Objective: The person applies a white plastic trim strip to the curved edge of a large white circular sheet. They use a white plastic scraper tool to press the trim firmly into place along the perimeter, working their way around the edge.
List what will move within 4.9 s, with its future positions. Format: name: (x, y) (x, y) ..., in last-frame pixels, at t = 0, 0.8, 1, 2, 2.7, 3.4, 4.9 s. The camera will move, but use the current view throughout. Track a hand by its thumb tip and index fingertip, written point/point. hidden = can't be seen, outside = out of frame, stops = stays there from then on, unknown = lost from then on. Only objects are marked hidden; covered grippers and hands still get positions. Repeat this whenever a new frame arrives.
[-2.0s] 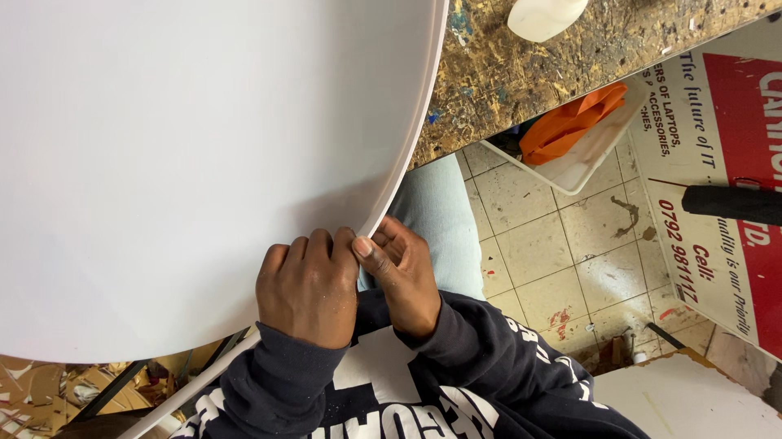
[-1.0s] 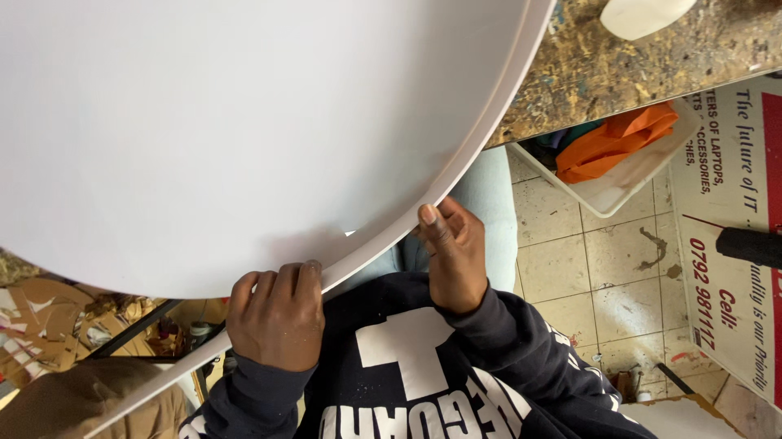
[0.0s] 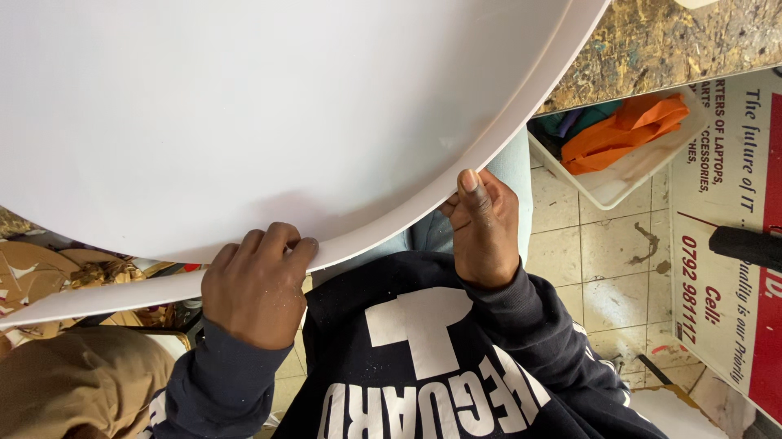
large white circular sheet: (266, 110) (266, 110) (266, 110) (240, 67) (191, 60) (187, 61) (275, 60)
white plastic trim strip: (440, 193) (428, 199) (428, 197) (468, 192) (500, 173) (481, 163) (454, 147)
left hand: (290, 271)/(308, 254) (346, 244)/(343, 236) (345, 254)/(342, 235) (153, 199)/(144, 167) (151, 258)/(186, 263) (257, 253)/(297, 261) (376, 222)/(384, 203)
right hand: (471, 186)/(443, 174) (463, 189)/(439, 177) (396, 232)/(396, 205) (393, 245)/(425, 271) (464, 217)/(454, 227) (494, 174)/(457, 200) (532, 152)/(553, 119)

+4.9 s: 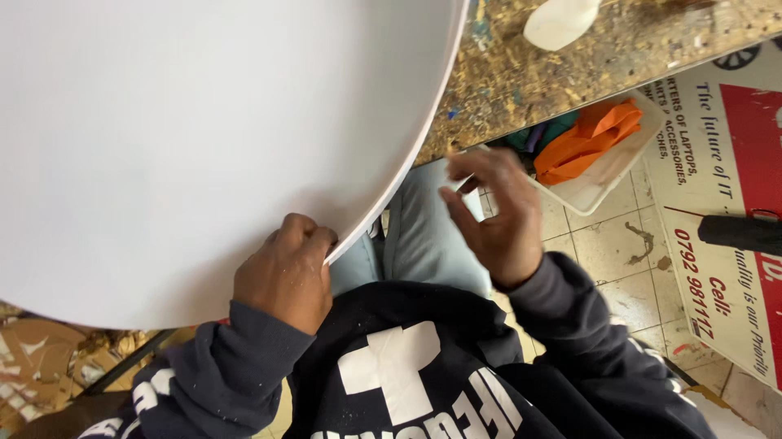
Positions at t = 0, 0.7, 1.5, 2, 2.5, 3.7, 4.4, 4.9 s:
white plastic trim strip: (385, 195) (390, 198) (396, 190) (407, 168) (408, 172) (433, 145) (457, 105) (438, 157)
translucent glue squeeze bottle: (562, 21) (562, 21) (562, 21) (562, 21) (562, 21) (562, 21) outside (367, 91)
left hand: (321, 273)/(329, 253) (334, 268)/(332, 273) (349, 237)/(350, 253) (374, 204)/(383, 213) (386, 202)/(381, 213) (370, 210)/(385, 218) (379, 216)/(392, 223) (375, 207)/(391, 223)
right hand: (434, 198)/(444, 168) (410, 157)/(401, 165) (423, 134)/(416, 149) (430, 136)/(401, 133) (456, 177)/(451, 176) (532, 139)/(554, 128) outside (358, 131)/(383, 97)

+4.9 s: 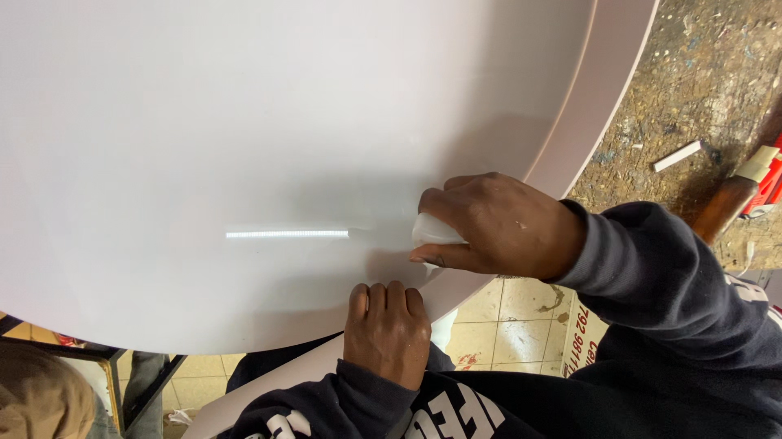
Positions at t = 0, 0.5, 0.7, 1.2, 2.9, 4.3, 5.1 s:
white plastic trim strip: (464, 283) (459, 291) (463, 288) (488, 263) (509, 243) (466, 268) (433, 289)
translucent glue squeeze bottle: (435, 233) (425, 243) (428, 240) (462, 207) (699, 80) (646, 216) (646, 216)
left hand: (396, 309)/(404, 326) (396, 310)/(404, 326) (397, 312)/(405, 324) (391, 314)/(404, 329) (392, 315)/(404, 331) (435, 303)/(401, 313) (352, 330)/(356, 345)
right hand: (416, 267)/(442, 230) (414, 279)/(439, 239) (419, 274)/(442, 234) (452, 246)/(473, 207) (638, 100)/(606, 77) (434, 321)/(404, 289) (430, 314)/(401, 297)

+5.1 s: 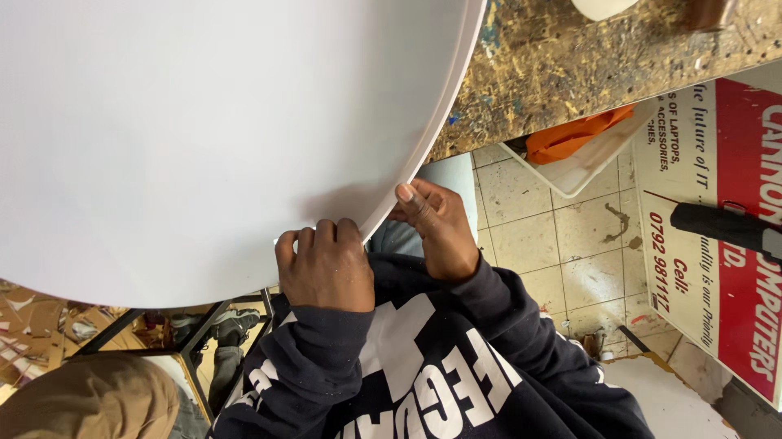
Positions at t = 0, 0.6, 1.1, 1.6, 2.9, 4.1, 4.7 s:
white plastic trim strip: (409, 173) (381, 205) (378, 205) (380, 199) (375, 209) stops
left hand: (343, 239)/(349, 251) (347, 232)/(347, 235) (356, 225)/(355, 233) (348, 234)/(343, 243) (340, 242)/(341, 238) (360, 233)/(340, 250) (341, 237)/(338, 252)
right hand: (401, 187)/(379, 191) (400, 183)/(375, 191) (395, 187)/(374, 191) (370, 214)/(364, 215) (373, 215)/(366, 209) (347, 241)/(343, 228) (351, 243)/(347, 228)

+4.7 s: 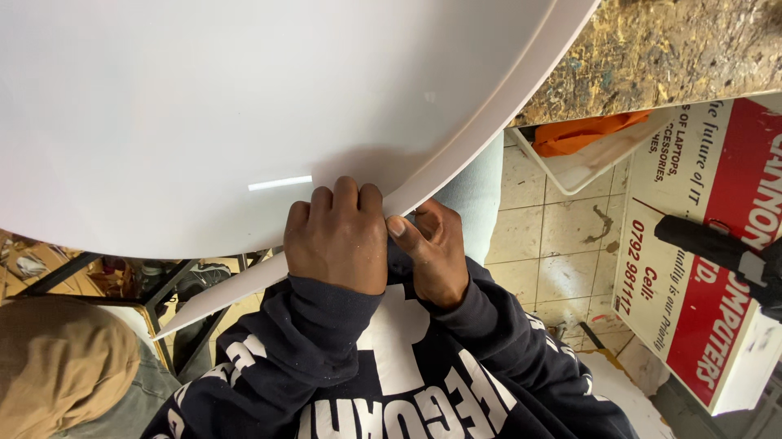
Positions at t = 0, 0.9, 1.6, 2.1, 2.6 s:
white plastic trim strip: (422, 185) (450, 156) (467, 160) (546, 57) (549, 60)
translucent glue squeeze bottle: hidden outside (585, 82) (405, 166) (398, 171)
left hand: (369, 210)/(364, 227) (346, 228)/(366, 236) (361, 231)/(375, 239) (363, 225)/(376, 237) (360, 219)/(373, 236)
right hand: (388, 220)/(378, 201) (717, 101)/(761, 81) (586, 111)/(578, 47) (397, 203)/(414, 149) (393, 209)/(417, 154)

